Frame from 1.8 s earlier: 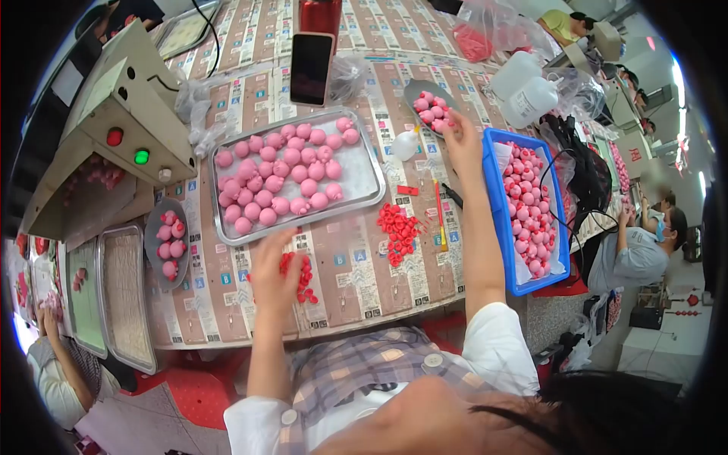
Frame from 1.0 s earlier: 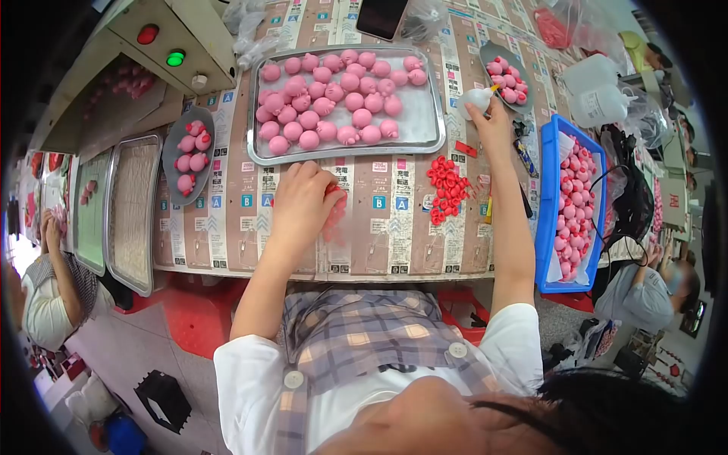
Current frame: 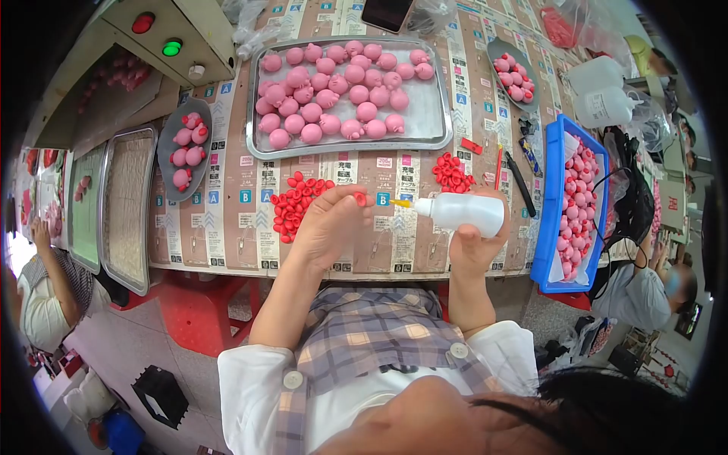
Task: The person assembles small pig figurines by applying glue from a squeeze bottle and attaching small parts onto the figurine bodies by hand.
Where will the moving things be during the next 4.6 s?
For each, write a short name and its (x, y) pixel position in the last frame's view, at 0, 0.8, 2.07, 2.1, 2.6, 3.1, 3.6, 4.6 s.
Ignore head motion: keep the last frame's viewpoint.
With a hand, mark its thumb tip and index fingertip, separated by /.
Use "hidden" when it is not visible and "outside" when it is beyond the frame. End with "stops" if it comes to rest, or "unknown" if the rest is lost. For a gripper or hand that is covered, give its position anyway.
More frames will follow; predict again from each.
white squeeze glue bottle with yellow nozzle: (462, 213) (445, 219) (442, 217) (442, 216) (443, 216) (444, 215) (443, 215) (452, 213)
right hand: (462, 231)/(476, 195) (435, 236)/(457, 203) (429, 231)/(454, 199) (428, 231)/(454, 199) (428, 231)/(456, 198) (429, 228)/(457, 198) (427, 228)/(456, 196) (441, 221)/(465, 195)

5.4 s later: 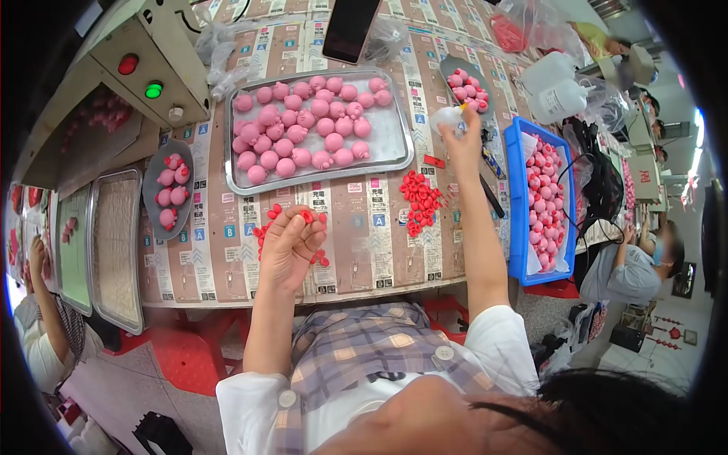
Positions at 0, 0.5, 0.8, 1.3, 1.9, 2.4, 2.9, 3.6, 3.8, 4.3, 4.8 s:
pink pig figurine body: (361, 150) (374, 150) (380, 214) (369, 224) (375, 233) (375, 240) (377, 243) (349, 230) (349, 231) (365, 220) (370, 214)
small red plastic part: (306, 215) (297, 221) (332, 217) (352, 224) hidden hidden hidden hidden hidden hidden hidden
left hand: (297, 218)/(303, 208) (289, 224)/(293, 214) (325, 222)/(329, 207) (345, 235)/(347, 219) (366, 252)/(366, 223) (371, 247)/(370, 224) (367, 247)/(371, 229) (357, 243)/(341, 218) (359, 243)/(342, 219) (377, 235)/(361, 209) (379, 228)/(366, 203)
right hand: (447, 124)/(467, 109) (374, 155)/(377, 138) (387, 217)/(374, 197) (368, 237)/(372, 210) (374, 238)/(372, 220) (367, 252)/(376, 230) (367, 258)/(378, 231) (413, 194)/(418, 186) (409, 195)/(416, 189) (403, 200)/(410, 196) (411, 200)/(416, 195)

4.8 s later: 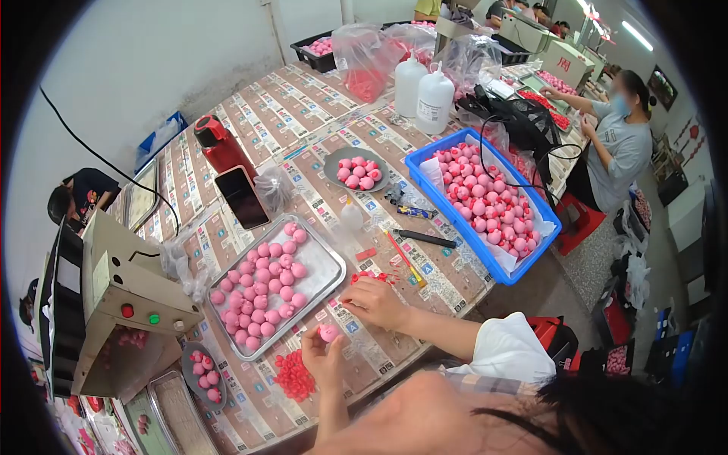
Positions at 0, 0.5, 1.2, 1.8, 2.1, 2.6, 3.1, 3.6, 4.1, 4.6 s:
white squeeze glue bottle with yellow nozzle: (351, 217) (351, 217) (351, 217) (351, 217) (351, 217) (351, 215) (371, 290) (365, 323) (362, 324) (361, 328)
pink pig figurine body: (329, 332) (328, 332) (332, 333) (318, 336) (318, 339) (308, 341) (303, 339) (302, 345) stops
small red plastic part: hidden hidden hidden (336, 338) (334, 340) (323, 342) (323, 345) (323, 349) stops
left hand: (341, 338)/(321, 327) (340, 337)/(318, 326) (345, 337)/(322, 326) (329, 338)/(311, 329) (327, 339)/(309, 331) (313, 343)/(301, 334) (306, 341)/(298, 332) (306, 349)/(298, 335) stops
right hand: (347, 306)/(348, 300) (348, 305)/(348, 299) (349, 304)/(349, 298) (345, 341)/(343, 333) (344, 345)/(343, 336) (350, 216)/(353, 196) (359, 309)/(359, 285) (350, 343)/(353, 311) (345, 344)/(351, 314) (343, 346)/(348, 319)

